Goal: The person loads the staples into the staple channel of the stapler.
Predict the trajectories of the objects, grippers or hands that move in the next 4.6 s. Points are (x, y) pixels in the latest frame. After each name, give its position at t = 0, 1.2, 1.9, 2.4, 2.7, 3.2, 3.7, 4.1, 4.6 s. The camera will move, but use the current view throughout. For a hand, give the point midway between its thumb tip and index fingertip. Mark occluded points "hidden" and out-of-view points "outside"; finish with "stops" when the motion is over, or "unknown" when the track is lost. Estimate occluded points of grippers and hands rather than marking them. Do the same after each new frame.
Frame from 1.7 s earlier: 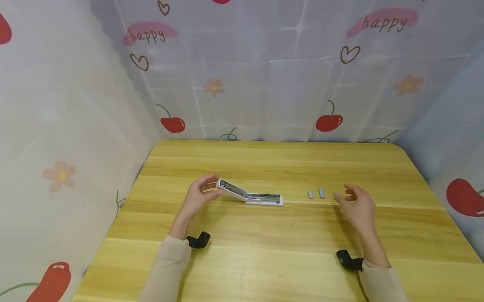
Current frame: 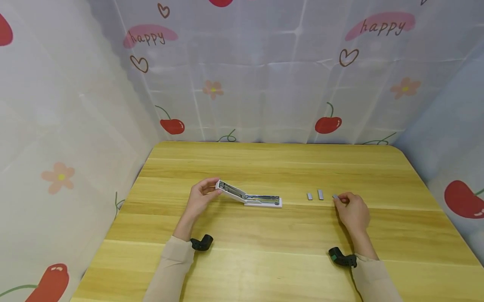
short silver staple strip: (335, 197) (330, 190) (300, 188) (277, 189) (267, 192) (260, 196) stops
right hand: (339, 199) (334, 192) (304, 189) (281, 190) (270, 192) (263, 196) (262, 198) stops

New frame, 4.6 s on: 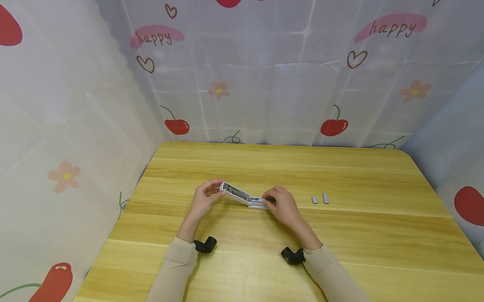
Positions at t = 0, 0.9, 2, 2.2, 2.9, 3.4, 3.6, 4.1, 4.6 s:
right hand: (264, 201) (262, 201) (310, 191) (322, 189) (331, 194) (329, 200) stops

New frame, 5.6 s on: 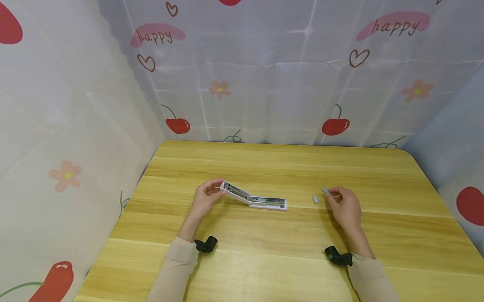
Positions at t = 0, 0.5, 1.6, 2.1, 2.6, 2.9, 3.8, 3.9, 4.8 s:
long silver staple strip: (326, 191) (316, 190) (292, 190) (280, 194) (275, 198) (274, 200) (270, 200) stops
right hand: (331, 193) (320, 192) (297, 192) (284, 195) (278, 199) (276, 200) (273, 200) stops

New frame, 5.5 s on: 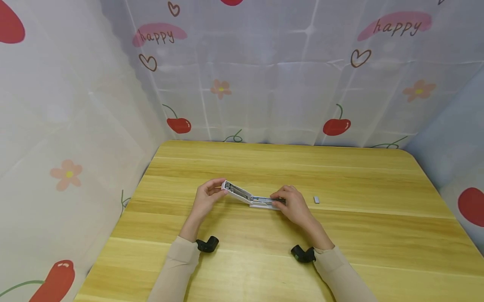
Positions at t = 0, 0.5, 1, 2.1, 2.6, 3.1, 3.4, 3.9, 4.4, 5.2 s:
short silver staple strip: (317, 200) (317, 200) (317, 200) (316, 199) (315, 199) (315, 198) (315, 198) (315, 194) (312, 193) (293, 192)
right hand: (273, 201) (286, 197) (307, 194) (318, 201) (318, 200) (317, 199) (317, 199) (318, 196) (314, 193) (294, 193)

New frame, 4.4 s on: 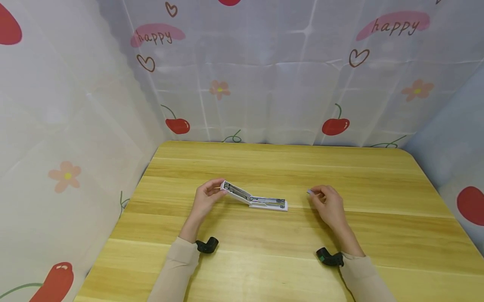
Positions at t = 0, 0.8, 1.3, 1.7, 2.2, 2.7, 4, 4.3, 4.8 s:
short silver staple strip: (311, 193) (292, 192) (285, 197) (282, 198) (281, 200) (280, 201) hidden hidden hidden
right hand: (313, 193) (293, 193) (287, 197) (285, 199) (284, 201) (283, 202) (286, 205) stops

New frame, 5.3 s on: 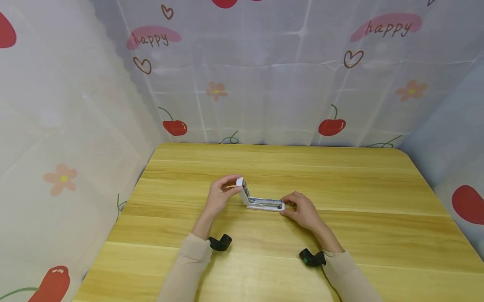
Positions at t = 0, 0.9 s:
left hand: (244, 182) (271, 186)

